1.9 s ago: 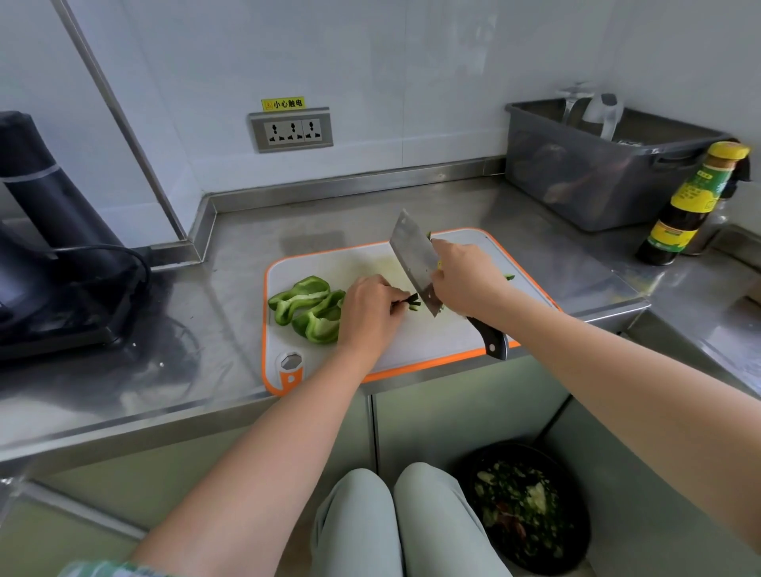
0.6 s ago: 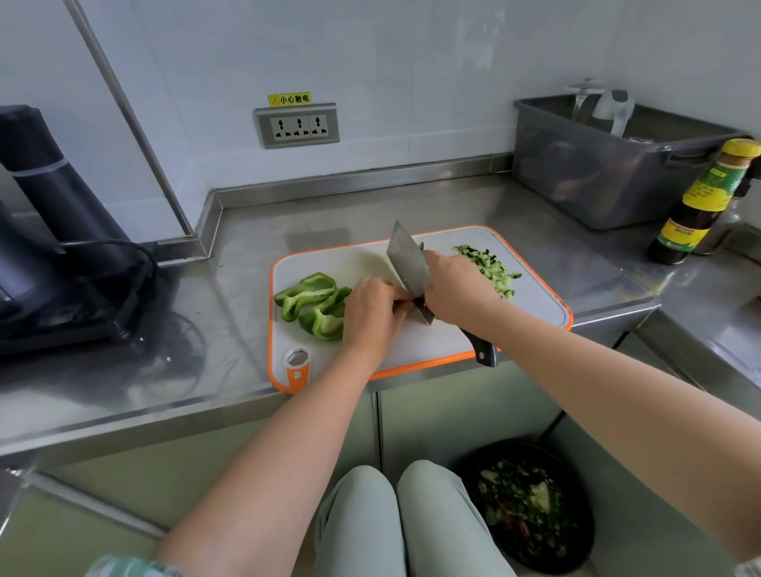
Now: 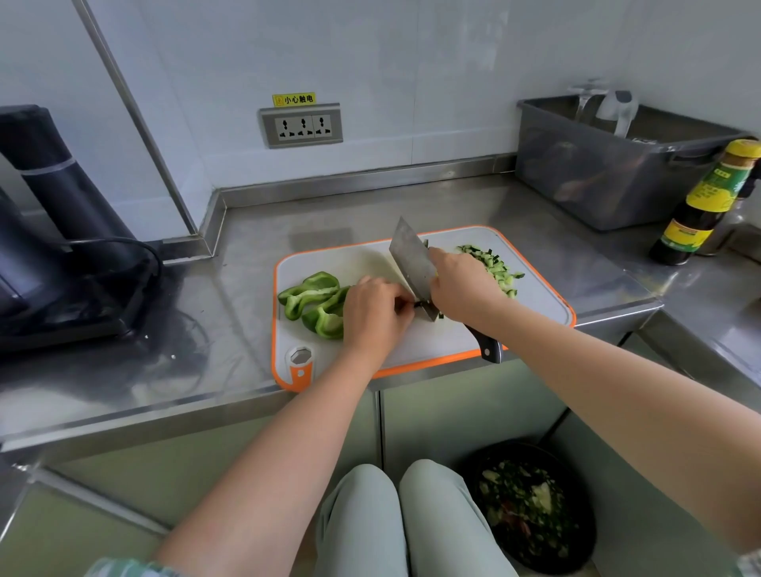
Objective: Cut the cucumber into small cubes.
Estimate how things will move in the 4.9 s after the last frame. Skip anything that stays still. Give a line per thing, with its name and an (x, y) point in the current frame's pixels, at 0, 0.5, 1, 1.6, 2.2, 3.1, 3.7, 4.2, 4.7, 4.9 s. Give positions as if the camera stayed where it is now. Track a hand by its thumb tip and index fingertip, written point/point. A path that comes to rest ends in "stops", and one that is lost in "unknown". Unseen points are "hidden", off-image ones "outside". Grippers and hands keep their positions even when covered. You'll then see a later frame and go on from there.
cleaver with black handle: (422, 274) (419, 275) (419, 278) (416, 276) (414, 276) (413, 279) (414, 278) (448, 256) (433, 277) (430, 298)
left hand: (404, 304)/(410, 303) (402, 306)/(409, 303) (402, 307)/(409, 306) (399, 305)/(402, 295) (397, 305)/(398, 284) (396, 305)/(397, 283) (399, 304)/(396, 286) (420, 297)/(423, 290) (375, 282)/(385, 272) (374, 289)/(385, 278)
right hand: (441, 276)/(437, 266) (439, 277)/(433, 263) (438, 280)/(431, 269) (437, 286)/(432, 270) (434, 283)/(430, 269) (430, 284)/(427, 275) (431, 282)/(430, 274) (459, 249)/(464, 245) (442, 277)/(447, 266) (445, 299)/(448, 287)

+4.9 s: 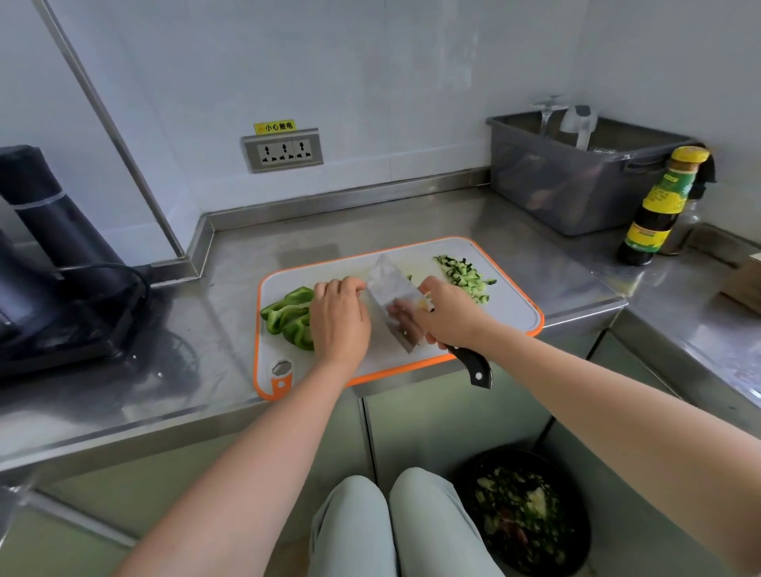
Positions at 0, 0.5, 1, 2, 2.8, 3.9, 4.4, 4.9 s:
cleaver with black handle: (404, 307) (432, 276) (482, 238) (500, 244) (421, 250) (443, 258) (439, 241) (421, 273)
pile of diced cucumber: (464, 277) (457, 290) (449, 282) stops
left hand: (350, 300)/(362, 290) (375, 304)/(386, 296) (419, 281)/(434, 281) (453, 281)/(462, 278) (379, 254)/(386, 264) (393, 224)/(387, 229) (387, 280)/(372, 290) (398, 264)/(406, 272)
right hand: (417, 307)/(421, 296) (452, 280)/(449, 261) (497, 250)/(496, 237) (514, 254)/(515, 240) (450, 261)/(442, 244) (478, 275)/(477, 262) (459, 269)/(461, 259) (438, 257)/(424, 248)

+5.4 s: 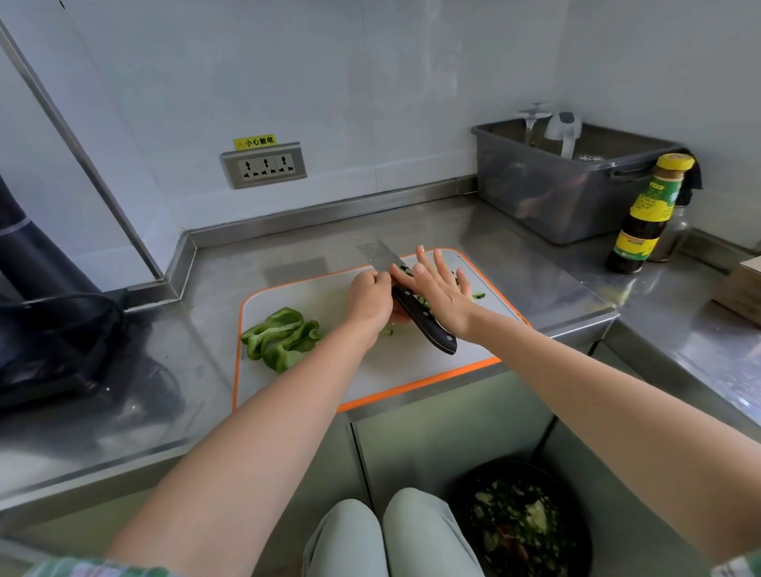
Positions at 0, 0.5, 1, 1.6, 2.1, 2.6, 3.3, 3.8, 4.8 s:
cleaver with black handle: (402, 290) (398, 290) (388, 280) (427, 251) (434, 251) (436, 260) (433, 304) (448, 294) (440, 297)
bunch of cucumber strips: hidden hidden hidden (381, 315) (395, 307) (396, 306) (357, 274) (378, 300) (376, 291)
pile of diced cucumber: (431, 306) (431, 306) (431, 306) (431, 306) (431, 306) (431, 306) (457, 301) (465, 311) hidden
left hand: (382, 276)/(394, 288) (382, 275)/(395, 290) (370, 269)/(376, 288) (364, 327)/(358, 324) (387, 314)/(383, 322) (382, 311)/(375, 305) (348, 287)/(341, 288) (369, 304)/(358, 306) (364, 299)/(354, 301)
right hand: (410, 269)/(390, 262) (406, 265)/(395, 261) (417, 264)/(420, 246) (447, 281)/(435, 282) (453, 285)/(442, 277) (455, 289)/(444, 283) (459, 318)/(454, 323) (468, 304)/(467, 309) (467, 295)/(473, 303)

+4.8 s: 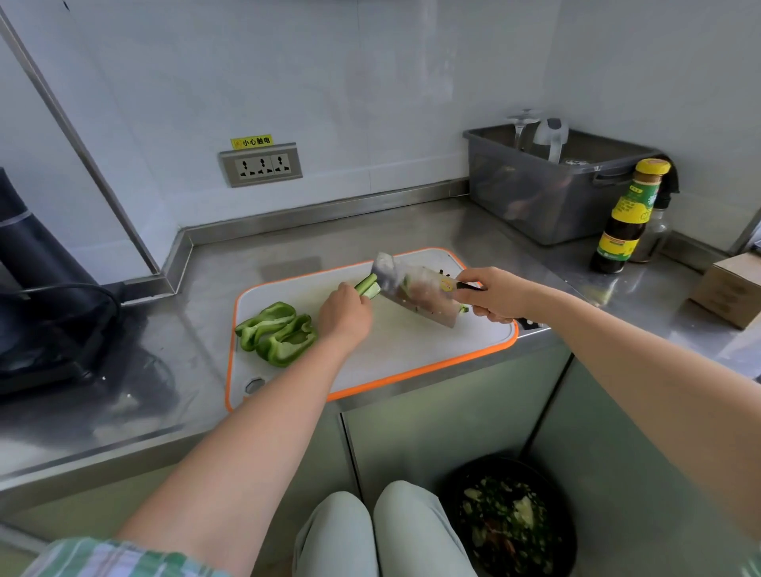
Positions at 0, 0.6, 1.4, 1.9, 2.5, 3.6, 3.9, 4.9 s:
cleaver with black handle: (428, 293) (431, 288) (416, 293) (407, 291) (401, 296) (392, 297) (393, 285) (387, 296)
bunch of cucumber strips: (367, 287) (377, 299) (381, 314) (385, 313) (379, 317) (376, 317) stops
left hand: (355, 294)/(346, 296) (364, 302)/(355, 301) (379, 313)/(376, 303) (382, 313)/(387, 309) (384, 315)/(387, 311) (383, 321)/(383, 321) (379, 319)/(381, 319) (373, 322)/(376, 323)
right hand: (454, 291)/(460, 299) (458, 288)/(465, 298) (434, 301)/(439, 312) (433, 292)/(432, 300) (423, 297)/(424, 306) (417, 304)/(415, 312) (417, 292)/(416, 300) (414, 300)/(411, 308)

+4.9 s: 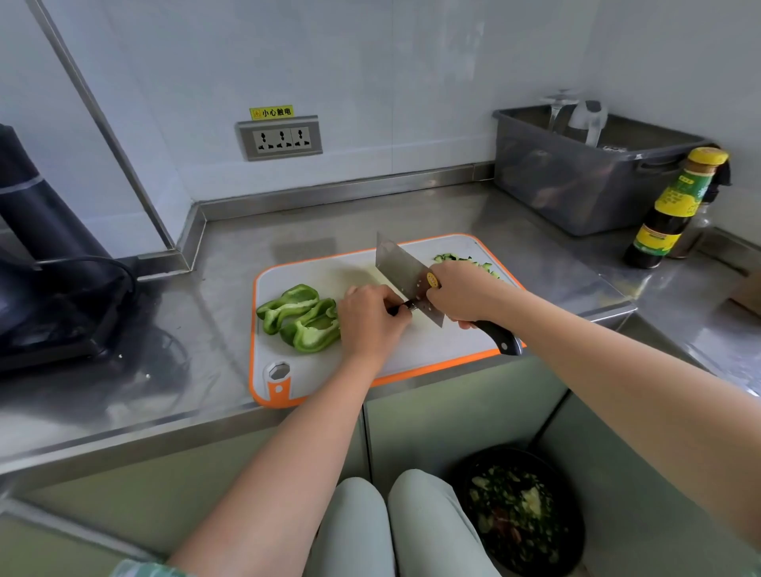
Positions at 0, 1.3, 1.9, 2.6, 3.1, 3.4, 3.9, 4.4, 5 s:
cleaver with black handle: (419, 283) (411, 273) (410, 280) (408, 279) (403, 290) (408, 278) (404, 286) (403, 294) (403, 293)
left hand: (401, 309)/(403, 311) (393, 307)/(386, 308) (395, 313)/(389, 314) (395, 315)/(389, 314) (395, 313)/(390, 313) (393, 314)/(390, 315) (391, 321)/(387, 323) stops
right hand: (447, 289)/(444, 297) (438, 280)/(439, 287) (431, 288)/(438, 298) (430, 287)/(436, 296) (431, 298)/(430, 306) (433, 285)/(434, 293) (428, 293)/(433, 301) (429, 299)/(431, 308) (430, 301)/(429, 308)

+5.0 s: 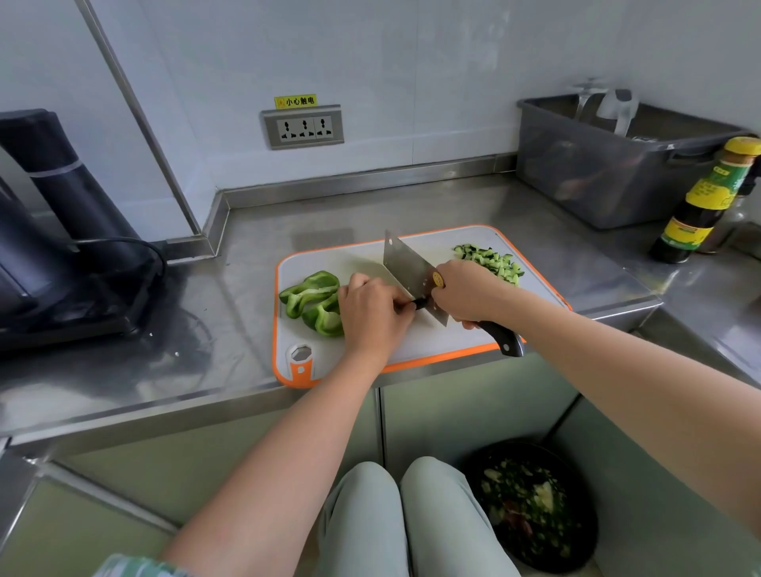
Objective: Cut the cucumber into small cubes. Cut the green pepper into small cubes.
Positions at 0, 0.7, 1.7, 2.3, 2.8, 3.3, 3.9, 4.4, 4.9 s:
cleaver with black handle: (423, 281) (420, 281) (419, 273) (422, 269) (428, 288) (429, 285) (458, 279) (450, 274) (444, 276)
green pepper half: (323, 312) (323, 312) (323, 312) (323, 312) (323, 312) (349, 312) (336, 321) (376, 313) (402, 290)
left hand: (408, 305)/(403, 308) (405, 308)/(403, 312) (398, 307)/(402, 309) (411, 304)/(402, 308) (372, 301)/(375, 296) (366, 308)/(342, 289) (357, 319)/(319, 298) (383, 304)/(350, 285) (394, 284)/(375, 282)
right hand: (450, 289)/(449, 296) (447, 291)/(446, 299) (442, 279)/(448, 289) (444, 278)/(448, 287) (449, 296)/(452, 306) (451, 296)/(459, 305) (474, 293)/(471, 303) (469, 288)/(469, 295) (464, 289)/(468, 297)

